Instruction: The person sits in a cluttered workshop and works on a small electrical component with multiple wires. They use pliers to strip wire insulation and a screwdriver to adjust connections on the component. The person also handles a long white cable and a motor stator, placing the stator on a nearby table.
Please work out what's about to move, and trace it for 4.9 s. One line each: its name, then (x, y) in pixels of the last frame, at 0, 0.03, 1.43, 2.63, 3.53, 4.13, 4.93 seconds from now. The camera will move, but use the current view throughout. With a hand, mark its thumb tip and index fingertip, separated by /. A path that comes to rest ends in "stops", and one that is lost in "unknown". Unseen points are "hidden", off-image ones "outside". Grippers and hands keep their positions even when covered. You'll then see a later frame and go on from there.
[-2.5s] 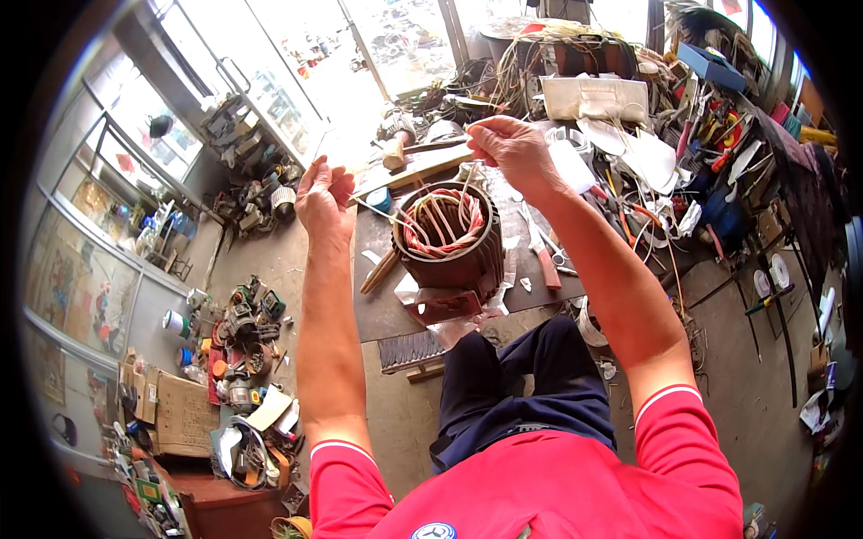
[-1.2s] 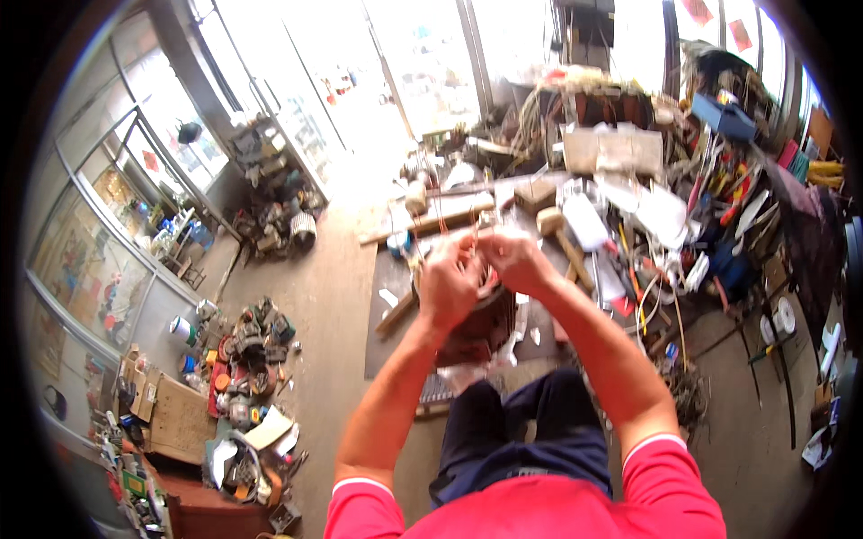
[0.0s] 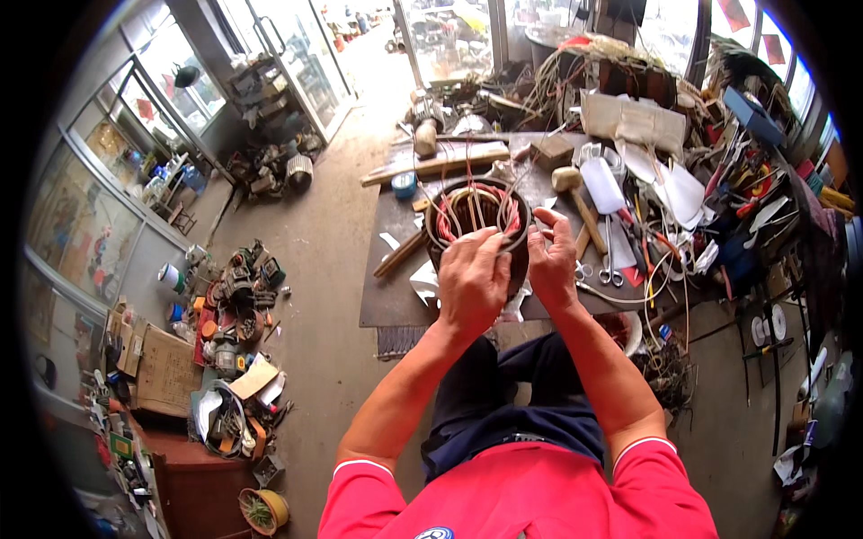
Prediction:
left hand: (501, 249)/(497, 235) (490, 256)/(488, 244) (512, 223)/(462, 194) (387, 424)/(384, 427) (318, 476)/(323, 481) (238, 384)/(241, 384) (212, 285)/(215, 283)
right hand: (531, 229)/(535, 215) (529, 237)/(532, 223) (500, 229)/(499, 217) (410, 412)/(393, 402) (337, 411)/(342, 405) (294, 307)/(300, 314) (262, 220)/(262, 224)

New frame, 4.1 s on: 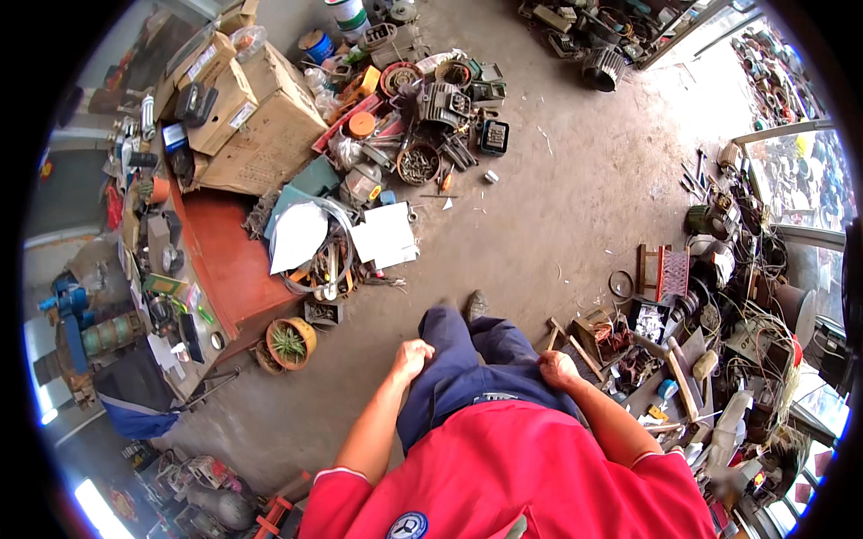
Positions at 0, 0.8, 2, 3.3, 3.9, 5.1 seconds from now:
yellow terminal block with short red and green wires: hidden hidden (442, 159) (454, 163) (484, 152) (446, 172)
left hand: (422, 352)/(428, 358) (453, 162)/(460, 165) (474, 146)/(467, 149) (470, 144)/(471, 146) (479, 127)/(477, 132) (555, 191)/(560, 200)
right hand: (544, 366)/(539, 365) (605, 242)/(600, 241) (588, 201)/(585, 196) (577, 205)/(576, 201) (573, 204)/(572, 200) (575, 213)/(577, 212)

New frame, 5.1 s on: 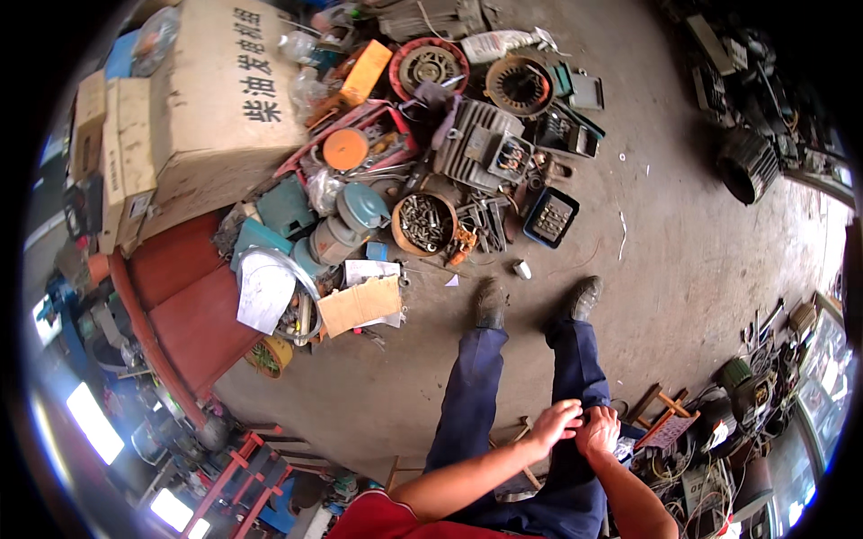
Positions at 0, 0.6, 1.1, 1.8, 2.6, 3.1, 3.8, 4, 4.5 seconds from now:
left hand: (573, 405)/(576, 402) (619, 445)/(636, 439) (595, 477)/(611, 468) (693, 514)/(690, 499) outside outside outside unknown
right hand: (584, 419)/(589, 414) (596, 277)/(590, 275) (598, 319)/(598, 309) (741, 390)/(739, 383) (747, 471)/(747, 467) (713, 476)/(712, 471) (783, 478)/(786, 468) (787, 483)/(794, 471) unknown

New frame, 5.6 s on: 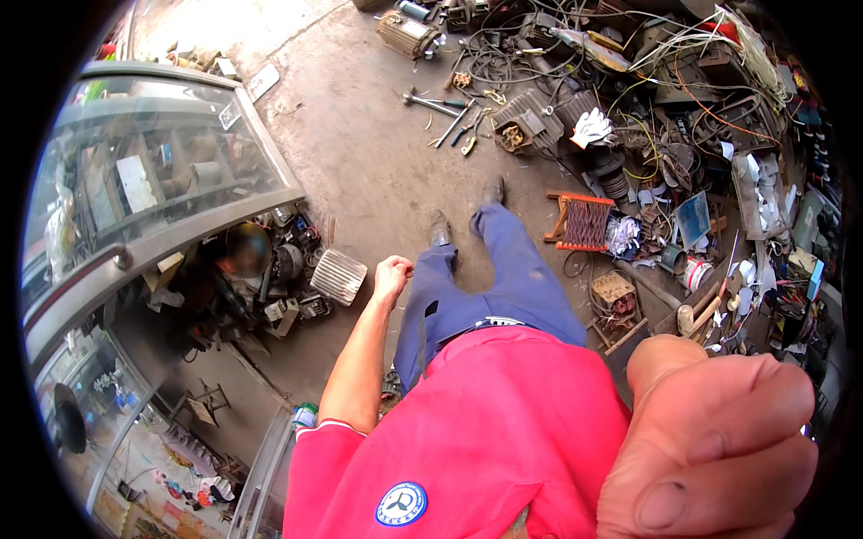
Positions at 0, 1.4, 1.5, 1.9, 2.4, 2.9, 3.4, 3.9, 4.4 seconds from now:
orange terminal block with long dark wires: (461, 80) (466, 78) (465, 82) (440, 92) (451, 49) (505, 36) (580, 285) (597, 429) (615, 473)
left hand: (405, 266)/(410, 267) (464, 91)/(456, 76) (463, 93)/(453, 79) (440, 103)/(431, 104) (437, 64)/(439, 68) (488, 50)/(497, 61) (567, 234)/(565, 262) (614, 372)/(607, 385) (629, 444)/(626, 448)
right hand: (678, 491)/(677, 489) (505, 216)/(520, 204) (505, 214)/(520, 203) (507, 208)/(518, 196) (473, 176)/(483, 168) (475, 81)/(498, 88) (557, 280)/(549, 280) (583, 435)/(573, 422) (592, 470)/(594, 460)

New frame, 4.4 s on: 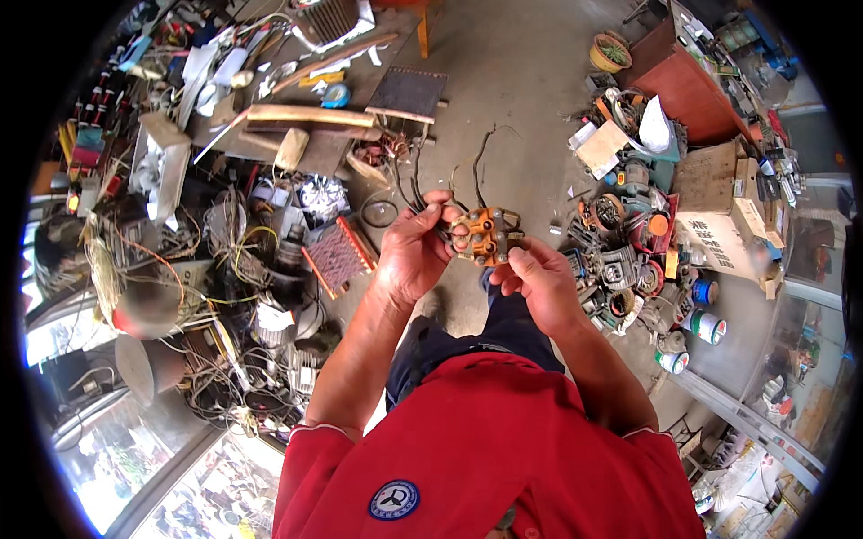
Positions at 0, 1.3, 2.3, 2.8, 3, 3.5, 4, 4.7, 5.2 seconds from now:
orange terminal block with long dark wires: (484, 234) outside outside outside outside outside outside outside outside
left hand: (432, 204)/(445, 197) outside outside outside outside outside outside outside outside
right hand: (515, 249)/(500, 247) outside outside outside outside outside outside outside outside

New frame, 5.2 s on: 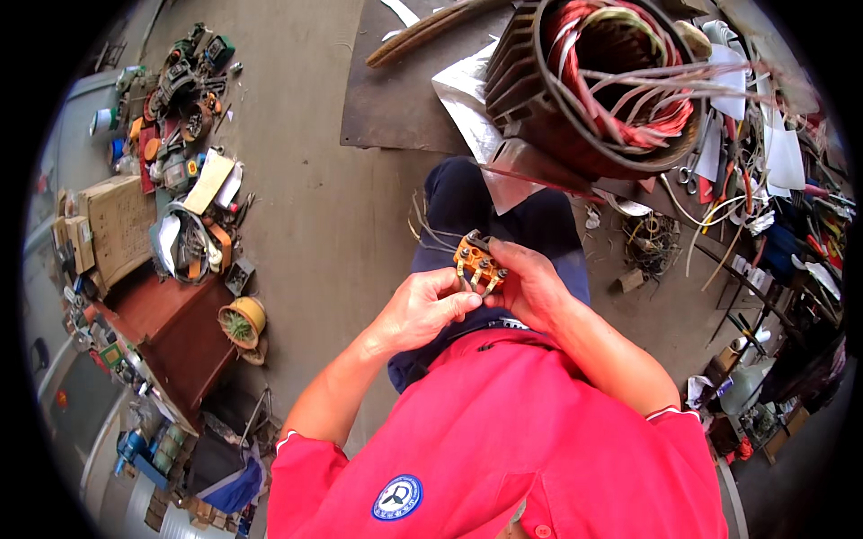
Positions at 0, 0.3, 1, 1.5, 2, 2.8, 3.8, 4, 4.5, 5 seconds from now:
orange terminal block with long dark wires: (479, 265) (500, 282) (607, 318) (517, 337) (510, 355) (538, 344) (533, 349) (522, 331) (534, 336) (525, 338)
left hand: (477, 296)/(477, 299) (474, 315)/(467, 309) (483, 309)/(489, 297) (541, 317)/(545, 293) (538, 328)/(547, 328) (547, 345)/(536, 351) (534, 353)/(519, 365) (542, 337)/(539, 346) (543, 336)/(544, 336) (532, 325)/(522, 329)
right hand: (495, 239)/(474, 250) (520, 268)/(503, 259) (620, 326)/(618, 308) (523, 346)/(525, 346) (558, 339)/(560, 318) (627, 340)/(616, 330) (634, 336)/(622, 334) (647, 306)/(640, 288) (555, 343)/(558, 341) (591, 347)/(592, 340)

